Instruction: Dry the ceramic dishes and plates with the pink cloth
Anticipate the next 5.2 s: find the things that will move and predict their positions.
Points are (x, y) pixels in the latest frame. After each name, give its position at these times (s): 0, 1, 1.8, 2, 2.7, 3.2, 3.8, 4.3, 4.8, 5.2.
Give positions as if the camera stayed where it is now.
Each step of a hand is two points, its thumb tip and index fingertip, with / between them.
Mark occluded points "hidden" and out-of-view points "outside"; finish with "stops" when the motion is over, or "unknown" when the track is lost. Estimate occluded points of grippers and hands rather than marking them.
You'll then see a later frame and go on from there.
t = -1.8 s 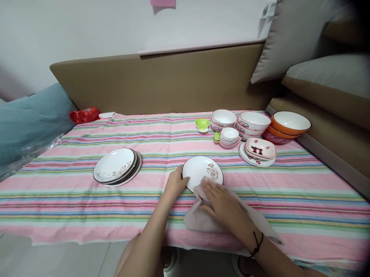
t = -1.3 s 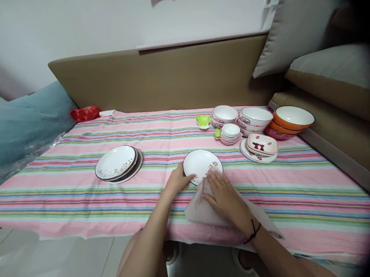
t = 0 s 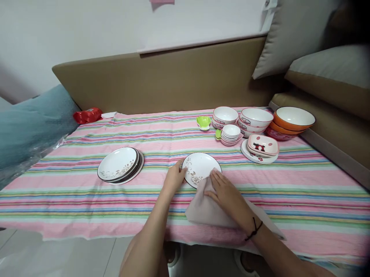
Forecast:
pink cloth: (225, 208) (228, 202) (227, 204) (227, 204) (227, 204) (222, 197) (222, 203) (215, 200) (218, 193) (225, 204)
left hand: (189, 171)/(186, 160) (191, 180)/(187, 165) (189, 175)/(184, 165) (189, 178)/(185, 166) (189, 178)/(187, 163) (186, 174)/(186, 161) (175, 172)/(179, 171) (167, 170)/(172, 171) (168, 171)/(173, 172) (170, 172)/(175, 172)
right hand: (203, 193)/(206, 175) (190, 213)/(192, 182) (198, 205)/(199, 181) (197, 209)/(194, 185) (196, 210)/(194, 187) (196, 182)/(206, 167) (198, 197)/(196, 180) (186, 190)/(185, 174) (190, 177)/(198, 162) (209, 200)/(213, 181)

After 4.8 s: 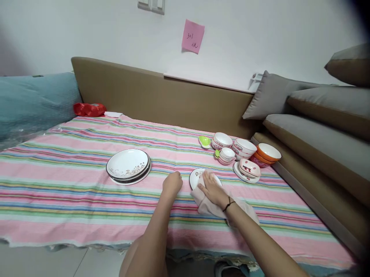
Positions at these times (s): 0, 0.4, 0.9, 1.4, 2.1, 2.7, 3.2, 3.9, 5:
pink cloth: (220, 202) (227, 211) (227, 212) (222, 204) (221, 205) (231, 211) (224, 203) (226, 197) (218, 182)
left hand: (179, 177)/(181, 179) (181, 177)/(183, 179) (180, 177)/(182, 179) (181, 178)/(183, 179) (181, 177)/(183, 179) (182, 178)/(184, 180) (181, 177)/(184, 178) (192, 180)/(193, 189) (183, 177)/(183, 181)
right hand: (197, 185)/(202, 173) (215, 207)/(215, 192) (201, 210)/(197, 191) (196, 183)/(194, 177) (199, 179)/(196, 175) (216, 191)/(216, 193) (197, 196)/(196, 197) (194, 188)/(193, 181) (202, 197)/(200, 198)

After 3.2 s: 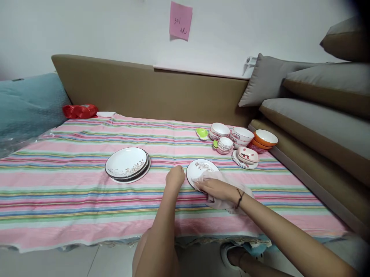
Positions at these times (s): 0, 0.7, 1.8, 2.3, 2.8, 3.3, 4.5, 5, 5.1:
white floral plate with dark rim: (203, 175) (207, 178) (207, 178) (208, 176) stops
pink cloth: (224, 191) (226, 185) (217, 172) (222, 170) (222, 174) (233, 176) hidden outside outside
left hand: (181, 171)/(184, 172) (192, 172)/(194, 180) (183, 171)/(184, 174) (183, 171)/(184, 176) (183, 172)/(184, 176) (179, 177)/(180, 174) outside (275, 262)/(262, 238) (248, 236)/(238, 220)
right hand: (198, 187)/(197, 189) (195, 180)/(193, 173) (203, 188)/(201, 188) (203, 179)/(203, 173) (214, 193)/(208, 194) (252, 185)/(244, 186) unknown

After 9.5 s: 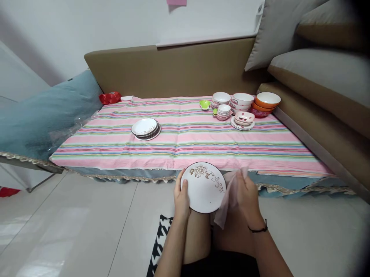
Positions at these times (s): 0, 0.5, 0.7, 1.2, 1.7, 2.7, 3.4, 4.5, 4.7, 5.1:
pink cloth: hidden (208, 188) (213, 191) (209, 198) (207, 197) (215, 197) (212, 198) (210, 203) (205, 203) (213, 198)

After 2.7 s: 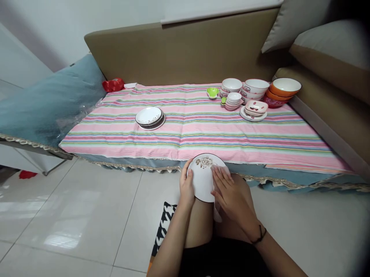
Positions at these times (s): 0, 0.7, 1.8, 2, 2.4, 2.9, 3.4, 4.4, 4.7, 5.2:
pink cloth: (220, 189) (216, 189) (214, 194) (209, 193) (218, 189) (212, 190) (208, 188) (217, 174) (212, 188) (212, 178)
left hand: (191, 168)/(192, 160) (188, 167)/(189, 159) (187, 167)/(188, 160) (188, 167)/(190, 160) (187, 168)/(188, 159) (188, 167)/(190, 159) (181, 167)/(188, 159) stops
right hand: (210, 191)/(211, 171) (216, 194)/(207, 183) (207, 204)/(210, 185) (200, 208)/(197, 188) (215, 187)/(212, 176) (204, 211)/(200, 190) (199, 204)/(189, 191) (202, 183)/(202, 169) (207, 210)/(196, 194) (193, 185)/(190, 169)

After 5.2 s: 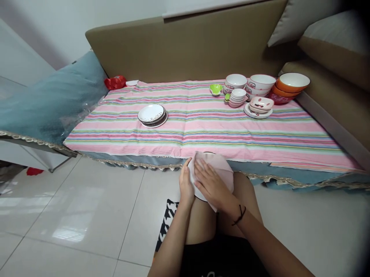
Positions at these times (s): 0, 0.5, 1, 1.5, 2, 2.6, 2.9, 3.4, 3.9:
pink cloth: (215, 175) (216, 177) (216, 191) (222, 188) (222, 188) (225, 180) (213, 186) (212, 184) (210, 183)
right hand: (196, 182)/(193, 166) (198, 178)/(196, 162) (207, 212)/(207, 189) (215, 209)/(215, 187) (215, 207)/(215, 185) (216, 199)/(217, 178) (189, 204)/(189, 183) (192, 202)/(186, 183) (192, 196)/(183, 181)

